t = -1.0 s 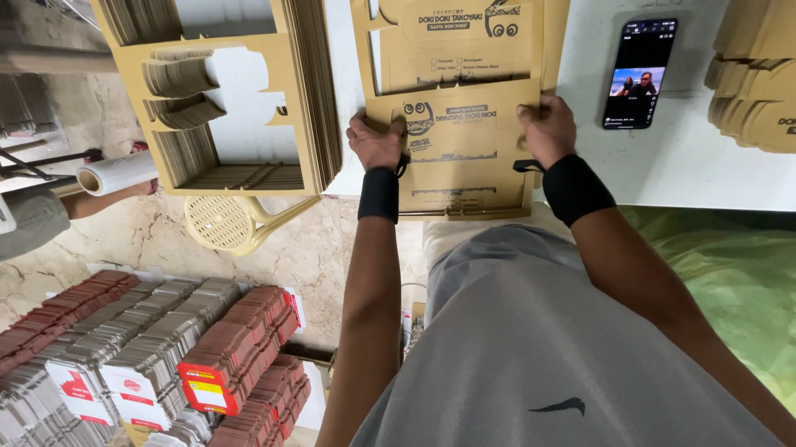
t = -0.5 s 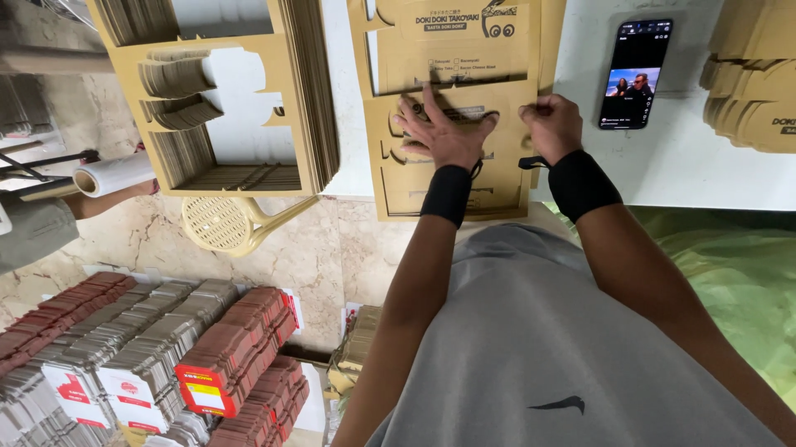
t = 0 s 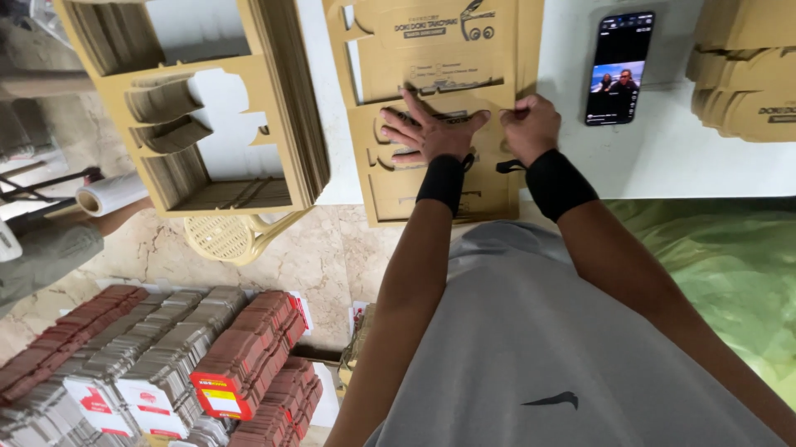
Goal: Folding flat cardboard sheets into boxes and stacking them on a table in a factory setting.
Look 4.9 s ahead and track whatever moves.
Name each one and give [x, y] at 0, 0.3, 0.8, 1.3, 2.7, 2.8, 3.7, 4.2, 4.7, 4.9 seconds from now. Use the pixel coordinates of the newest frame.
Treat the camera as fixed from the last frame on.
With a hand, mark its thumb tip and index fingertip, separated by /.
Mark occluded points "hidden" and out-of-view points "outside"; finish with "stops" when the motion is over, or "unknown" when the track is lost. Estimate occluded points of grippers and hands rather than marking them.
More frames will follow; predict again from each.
left hand: [489, 113]/[399, 92] [489, 110]/[401, 88] [480, 110]/[399, 85] [479, 114]/[398, 85] [480, 116]/[401, 81] [481, 113]/[400, 82] [473, 109]/[400, 81] [489, 104]/[403, 79] [492, 126]/[419, 82] [492, 139]/[422, 86]
right hand: [507, 114]/[515, 110] [493, 114]/[507, 118] [477, 102]/[499, 120] [476, 110]/[516, 127] [480, 120]/[513, 131] [481, 119]/[514, 130] [472, 107]/[494, 118] [483, 101]/[494, 90] [506, 137]/[517, 106] [500, 153]/[510, 125]

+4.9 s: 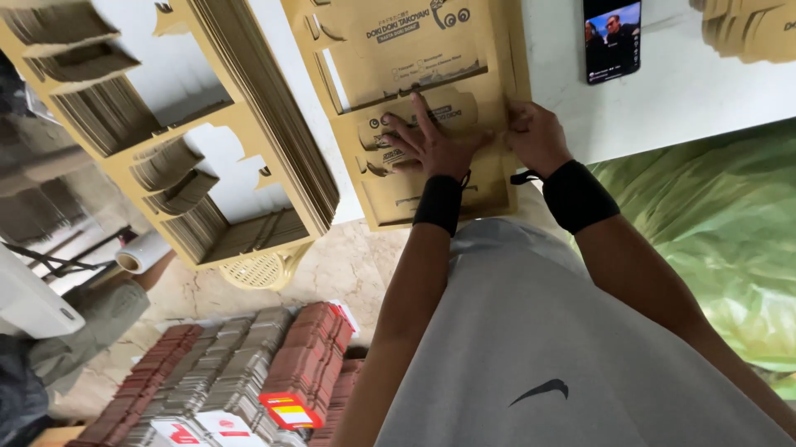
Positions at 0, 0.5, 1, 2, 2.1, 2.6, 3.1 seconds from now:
stack of printed die-cut cardboard sheets: [417, 94] [408, 98] [404, 93] [402, 90] [403, 86] stops
left hand: [492, 128]/[408, 92] [493, 125]/[405, 98] [496, 128]/[404, 97] [492, 122]/[402, 98] [490, 123]/[403, 99] [474, 116]/[401, 101] [481, 157]/[426, 101]
right hand: [503, 136]/[507, 104] [502, 134]/[506, 121] [499, 132]/[506, 118] [497, 129]/[502, 122] [492, 134]/[498, 128] [481, 150]/[487, 142] [488, 155]/[500, 143]

